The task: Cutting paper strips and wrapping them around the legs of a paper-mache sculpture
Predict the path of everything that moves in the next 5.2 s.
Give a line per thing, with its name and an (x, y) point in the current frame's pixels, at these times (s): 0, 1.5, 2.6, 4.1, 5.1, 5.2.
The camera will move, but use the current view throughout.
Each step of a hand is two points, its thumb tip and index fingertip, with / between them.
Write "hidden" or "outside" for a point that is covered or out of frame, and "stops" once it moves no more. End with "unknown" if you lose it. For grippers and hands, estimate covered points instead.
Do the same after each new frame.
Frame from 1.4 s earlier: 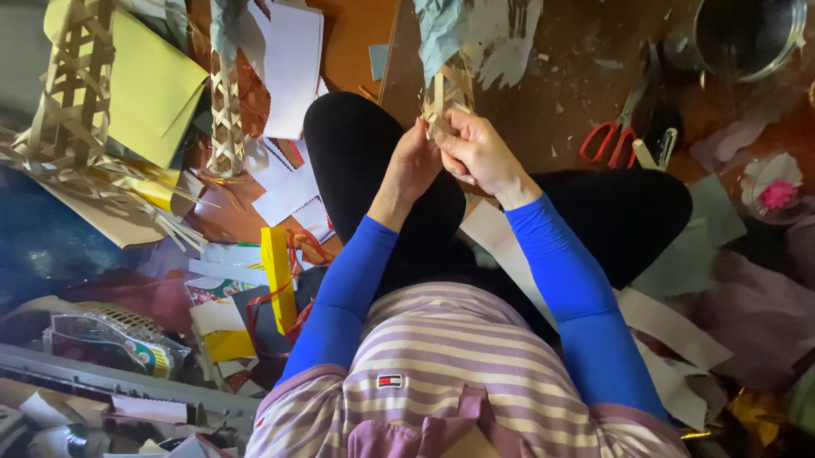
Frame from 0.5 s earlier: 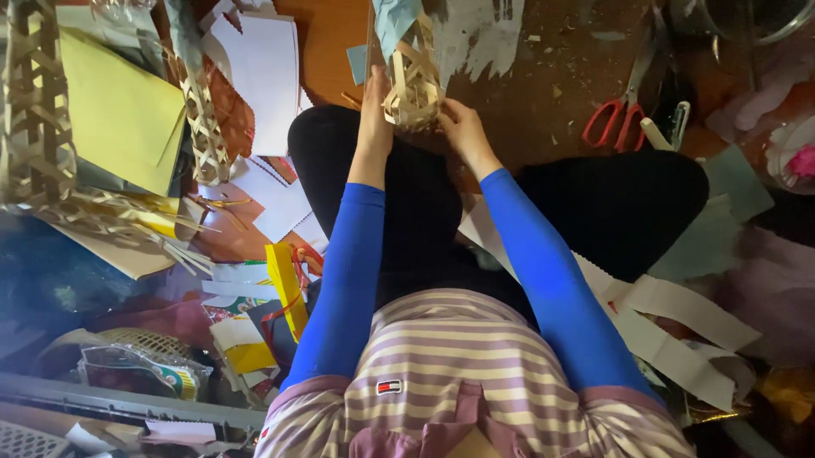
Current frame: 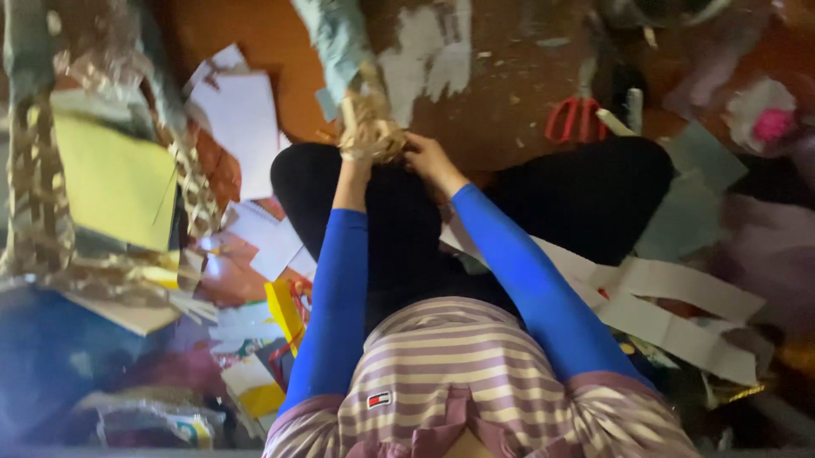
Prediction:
paper-mache animal sculpture on a woven bamboo frame: (339, 45) (335, 5) stops
dark gray paper sheet: hidden (716, 157) (491, 170) (398, 149) (342, 127) (330, 116)
left hand: (338, 174)/(331, 158) (439, 167)/(432, 161) (422, 154)/(448, 143) (363, 154)/(375, 161) (325, 125)/(359, 119) (321, 125)/(354, 118)
right hand: (400, 154)/(395, 134) (757, 167)/(769, 167) (446, 231)/(453, 229) (437, 143)/(425, 93) (399, 165)/(370, 127) (388, 127)/(382, 121)

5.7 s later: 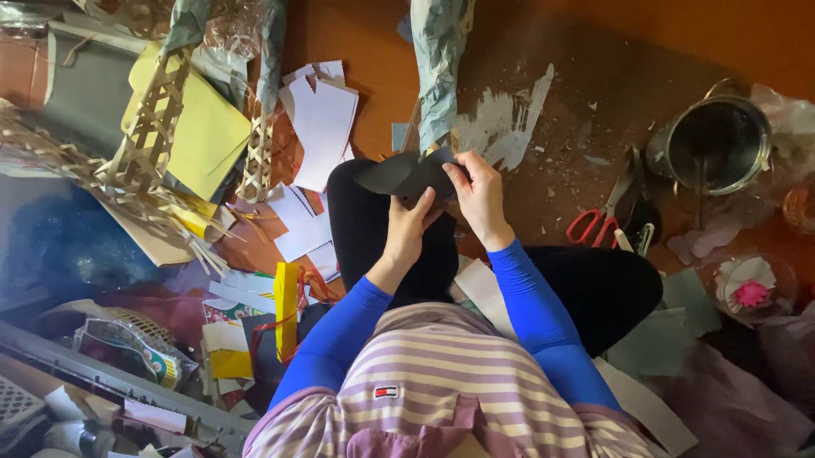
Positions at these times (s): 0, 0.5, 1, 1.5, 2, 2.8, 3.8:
paper-mache animal sculpture on a woven bamboo frame: (438, 57) (438, 62) (435, 72) stops
dark gray paper sheet: (410, 176) (415, 174) (434, 177) (446, 178) (451, 181) (441, 173) (430, 178)
left hand: (436, 186)/(408, 172) (433, 169)/(408, 164) (437, 144)/(409, 125) (456, 149)/(419, 108) (460, 153)/(434, 117) (460, 150)/(439, 122) (432, 139)/(456, 146)
right hand: (444, 164)/(453, 164) (444, 146)/(458, 155) (439, 143)/(455, 152) (455, 150)/(455, 157) (477, 196)/(466, 176) (453, 156)/(465, 148) (431, 109)/(463, 80)

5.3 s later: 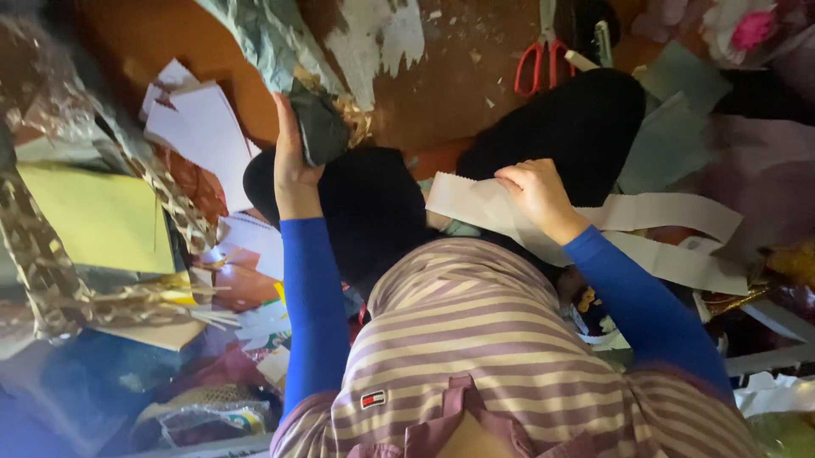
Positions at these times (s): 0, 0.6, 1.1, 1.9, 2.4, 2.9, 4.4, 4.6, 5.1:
paper-mache animal sculpture on a woven bamboo frame: (265, 32) outside outside outside (224, 11) (250, 22) (247, 14) outside (234, 8)
dark gray paper sheet: (321, 125) (319, 129) (314, 129) (329, 116) (313, 162) (328, 159) (341, 148) (342, 145) (336, 153)
long red paper strip with white back: (599, 216) (599, 118) (656, 70) (450, 98) (333, 142) (356, 115) (386, 86) (367, 75) (320, 110)
left hand: (276, 91)/(315, 83) (276, 84)/(322, 86) (272, 84)/(318, 90) (290, 82)/(333, 81) (249, 159)/(292, 149) (288, 134)/(296, 138) (341, 115)/(313, 100) (341, 117)/(314, 102) (310, 114)/(303, 96)
right hand: (495, 179)/(495, 177) (576, 17)/(584, 24) outside (367, 70)/(349, 41) (302, 141)/(269, 128) (360, 126)/(363, 163) (354, 103)/(367, 109) (368, 93)/(359, 114) (282, 88)/(290, 105)

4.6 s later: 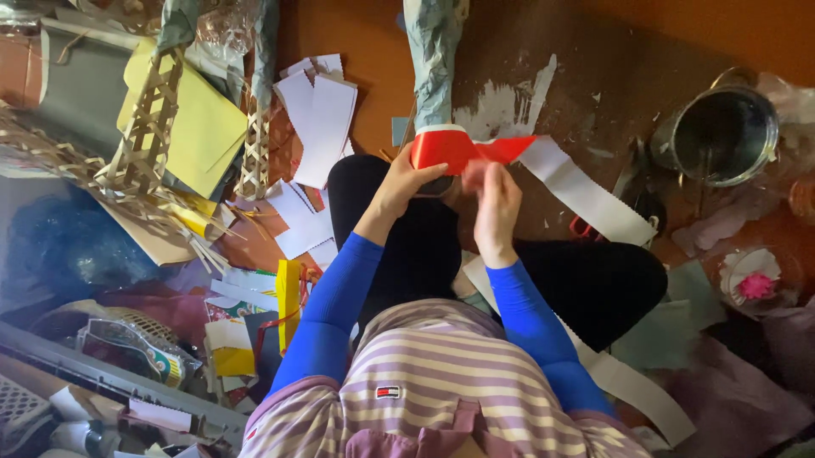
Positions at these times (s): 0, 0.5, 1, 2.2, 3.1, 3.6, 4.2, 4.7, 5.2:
paper-mache animal sculpture on a woven bamboo frame: (434, 51) (432, 55) (428, 45) (426, 25) (426, 28) (425, 28) (426, 20) (428, 0) (426, 3)
long red paper strip with white back: (516, 150) (489, 151) (435, 153) (454, 129) (433, 145) (432, 142) (419, 139) (444, 108) (449, 109)
left hand: (450, 164)/(432, 142) (436, 149)/(430, 135) (422, 149)/(395, 118) (455, 139)/(424, 116) (447, 129)/(422, 107) (444, 131)/(404, 98) (373, 71)/(337, 42) (440, 92)/(395, 74) (460, 112)/(422, 91)
right hand: (490, 161)/(473, 170) (435, 122)/(421, 135) (431, 117)/(419, 139) (461, 126)/(470, 123) (426, 96)/(440, 91) (427, 96)/(431, 78) (429, 118)/(454, 76) (469, 91)/(472, 91) (482, 102)/(471, 121)

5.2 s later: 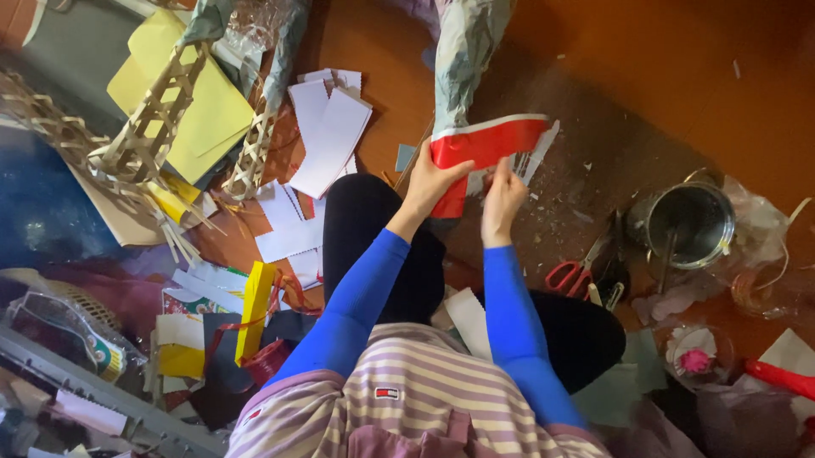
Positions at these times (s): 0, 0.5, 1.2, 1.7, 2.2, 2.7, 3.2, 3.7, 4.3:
long red paper strip with white back: (465, 153) (447, 168) (449, 172) (448, 176) (449, 203) (452, 159) (448, 164) (450, 170) (460, 168)
left hand: (477, 160)/(442, 130) (475, 163)/(436, 124) (473, 164)/(428, 118) (451, 149)/(400, 111) (463, 125)/(454, 71) (471, 138)/(450, 129) (475, 142)/(443, 123) (485, 161)/(446, 113) (470, 150)/(432, 106)
right hand: (498, 154)/(483, 168) (450, 105)/(440, 111) (453, 98)/(450, 130) (445, 115)/(445, 121) (449, 146)/(455, 133) (477, 123)/(471, 133) (475, 127)/(478, 112) (443, 107)/(448, 112) (457, 104)/(461, 98)

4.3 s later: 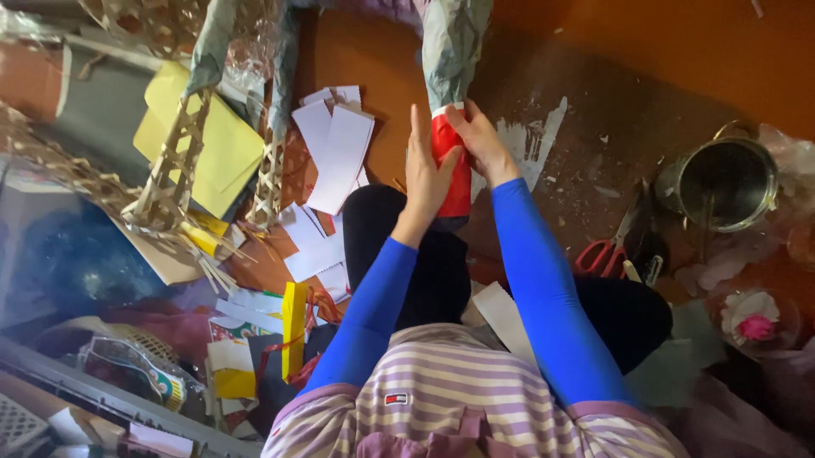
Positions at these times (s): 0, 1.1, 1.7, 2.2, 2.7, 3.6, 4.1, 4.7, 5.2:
paper-mache animal sculpture on a woven bamboo frame: (446, 38) (355, 7) (355, 7) (355, 7) (355, 7) (355, 7) (356, 22) (354, 13) (433, 48)
dark gray paper sheet: (450, 223) (428, 233) (428, 233) (428, 233) (428, 233) (428, 233) (434, 235) stops
long red paper strip with white back: (451, 165) (439, 201) (435, 190) (431, 180) (430, 183) (435, 180) (444, 167) (435, 172) (434, 180)
thin glue brush: (707, 226) (725, 233) (611, 238) (449, 184) (447, 188) (698, 241) stops
left hand: (458, 145)/(412, 109) (450, 143)/(452, 118) (425, 138)/(429, 102) (420, 139)/(419, 103) (416, 145)/(420, 109) (401, 120)/(437, 109) (460, 155)/(416, 129) (454, 152)/(415, 131) (454, 194)/(428, 160)
right hand: (436, 103)/(442, 96) (703, 248)/(704, 241) (596, 232)/(594, 233) (474, 206)/(463, 191) (480, 216)/(473, 203) (444, 149)/(457, 154) (465, 129)/(460, 140) (440, 143)/(432, 146) (419, 113)/(424, 102)

